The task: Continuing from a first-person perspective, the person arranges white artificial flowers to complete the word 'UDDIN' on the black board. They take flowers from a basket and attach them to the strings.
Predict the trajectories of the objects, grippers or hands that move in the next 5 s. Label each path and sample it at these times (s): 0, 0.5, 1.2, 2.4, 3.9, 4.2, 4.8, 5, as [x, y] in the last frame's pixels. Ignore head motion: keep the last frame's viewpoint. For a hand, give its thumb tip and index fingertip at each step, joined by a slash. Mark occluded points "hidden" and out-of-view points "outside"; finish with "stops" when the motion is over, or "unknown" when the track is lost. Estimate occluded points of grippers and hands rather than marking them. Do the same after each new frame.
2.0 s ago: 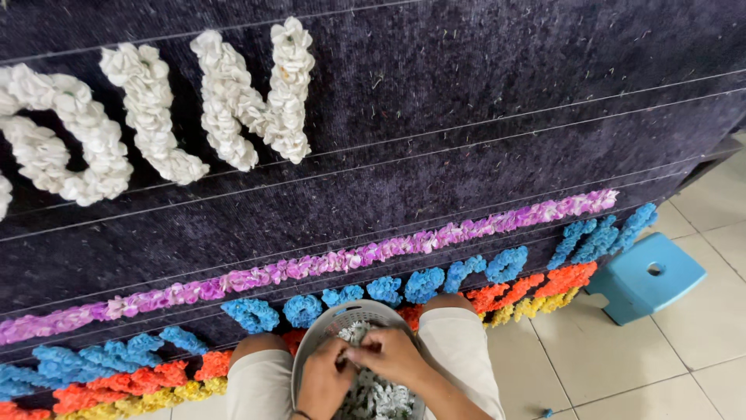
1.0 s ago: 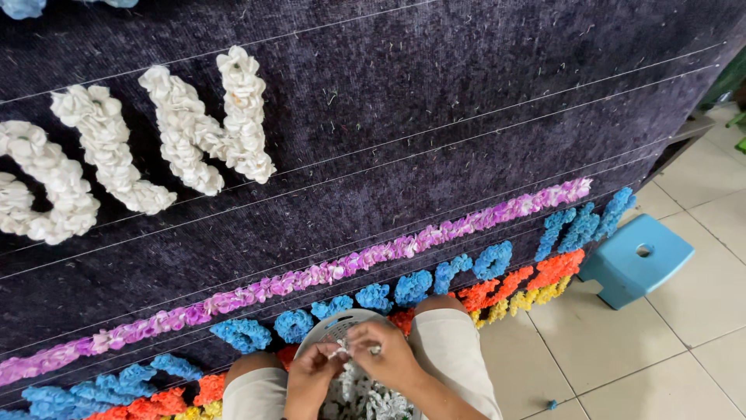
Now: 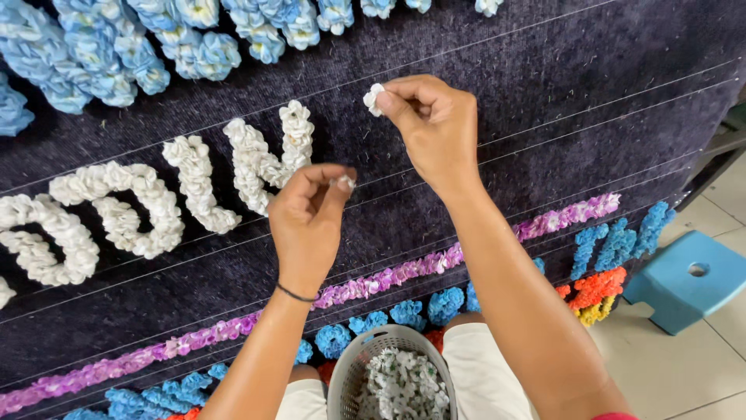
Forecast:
white artificial flower: [374, 99] [363, 89] [378, 90] stops
small bunch of white flowers: [346, 182] [349, 149] [351, 145] [381, 100] stops
left hand: [348, 187]/[351, 181] [349, 158]/[344, 139] [352, 150]/[343, 130] [386, 276]/[394, 268] [383, 389]/[383, 383] [382, 381]/[382, 382] [376, 377]/[380, 380] [373, 374]/[375, 371]
right hand: [381, 101]/[379, 100] [366, 93]/[380, 104] [386, 101]/[389, 106] [383, 103]/[407, 117] [383, 375]/[377, 376] [381, 369]/[377, 372] [373, 374]/[375, 381] [383, 369]/[388, 367]

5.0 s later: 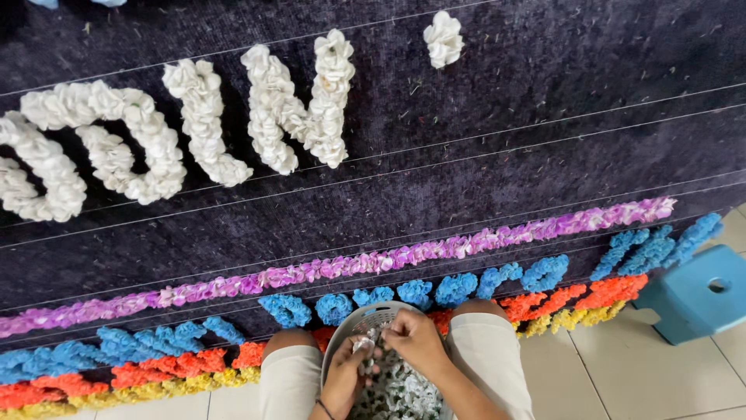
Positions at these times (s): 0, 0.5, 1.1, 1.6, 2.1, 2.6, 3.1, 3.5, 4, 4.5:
white artificial flower: hidden [390, 322] [384, 327] [460, 108] [450, 55] stops
handful of white flowers: [361, 344] [358, 346] [362, 338] [379, 229] [394, 141] [380, 143] [393, 121] [386, 137] [379, 154] [399, 147]
white artificial flower: hidden hidden hidden hidden hidden [439, 93] [435, 72] [444, 67] stops
white artificial flower: hidden hidden hidden hidden hidden hidden hidden [433, 99] [438, 80] [435, 82]
left hand: [373, 344]/[375, 341] [375, 343]/[378, 348] [378, 339]/[382, 332] [391, 238]/[398, 229] [406, 147]/[407, 129] [403, 140]/[405, 144] [413, 128]/[411, 99] [413, 152]/[414, 127] [396, 148]/[400, 135] [398, 130]/[403, 114]
right hand: [385, 342]/[391, 341] [379, 335]/[389, 344] [385, 334]/[379, 328] [461, 119]/[459, 111] [449, 57]/[470, 77] [443, 91]/[444, 95] [434, 79]/[456, 87] [437, 102]/[440, 103] [442, 85]/[447, 94] [433, 89]/[442, 102]

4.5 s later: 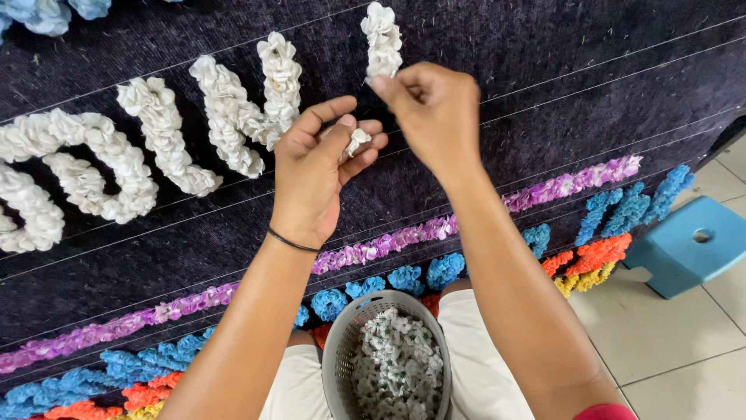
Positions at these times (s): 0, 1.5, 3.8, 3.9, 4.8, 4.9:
left hand: [351, 124]/[355, 108] [351, 141]/[355, 112] unknown
right hand: [380, 80]/[391, 91] [373, 83]/[386, 91] [389, 325]/[379, 323] [388, 323]/[385, 317] [391, 101]/[391, 99] [384, 97]/[401, 108]

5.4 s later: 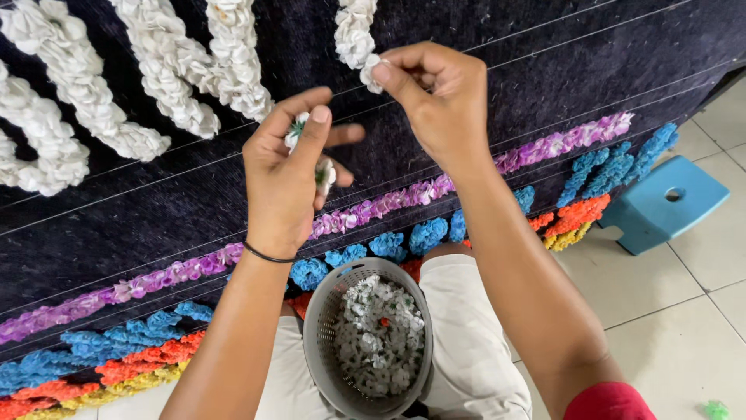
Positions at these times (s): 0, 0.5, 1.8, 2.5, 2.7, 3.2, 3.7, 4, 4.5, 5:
bunch of white flowers with green bases: [309, 149] [337, 153] [360, 135] [410, 65] [396, 57] [401, 64] stops
white artificial flower: hidden hidden hidden hidden hidden hidden hidden hidden [366, 302] [420, 132]
small cluster of white flowers: hidden hidden hidden hidden hidden hidden hidden [365, 324] [354, 320] [350, 254]
left hand: [328, 120]/[331, 101] [330, 100]/[350, 154] [351, 119]/[360, 127] [392, 157]/[394, 154] [400, 208]/[404, 203] [404, 368]/[407, 361] [372, 324]/[381, 323] [357, 314]/[358, 312] [366, 318]/[368, 306] [359, 263]/[361, 245]
right hand: [376, 75]/[379, 69] [352, 126]/[355, 98] [395, 69]/[400, 74] [411, 69]/[415, 69] [393, 59]/[420, 75] [361, 307]/[363, 310] [365, 322]/[375, 336] [362, 321]/[364, 322] [364, 306]/[359, 306] [429, 136]/[428, 135]

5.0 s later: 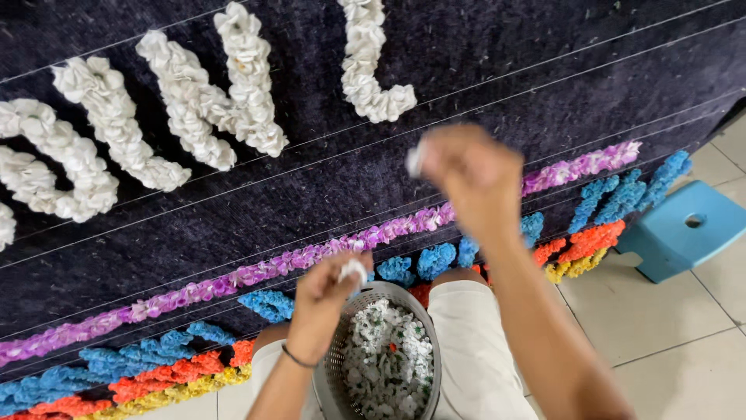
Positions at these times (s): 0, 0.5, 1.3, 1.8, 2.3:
white artificial flower: [416, 160] [400, 89] stops
small cluster of white flowers: [353, 273] [346, 192] [346, 162] [368, 147] [391, 130]
white artificial flower: hidden hidden [402, 147] [426, 74] [404, 71]
left hand: [362, 283]/[364, 264] [349, 195]/[354, 168] [341, 155]/[339, 133] [403, 154]/[413, 91] [399, 144]/[366, 70]
right hand: [426, 163]/[425, 162] [400, 86]/[403, 92] [403, 158]/[418, 162] [432, 71]/[432, 72] [407, 73]/[436, 69]

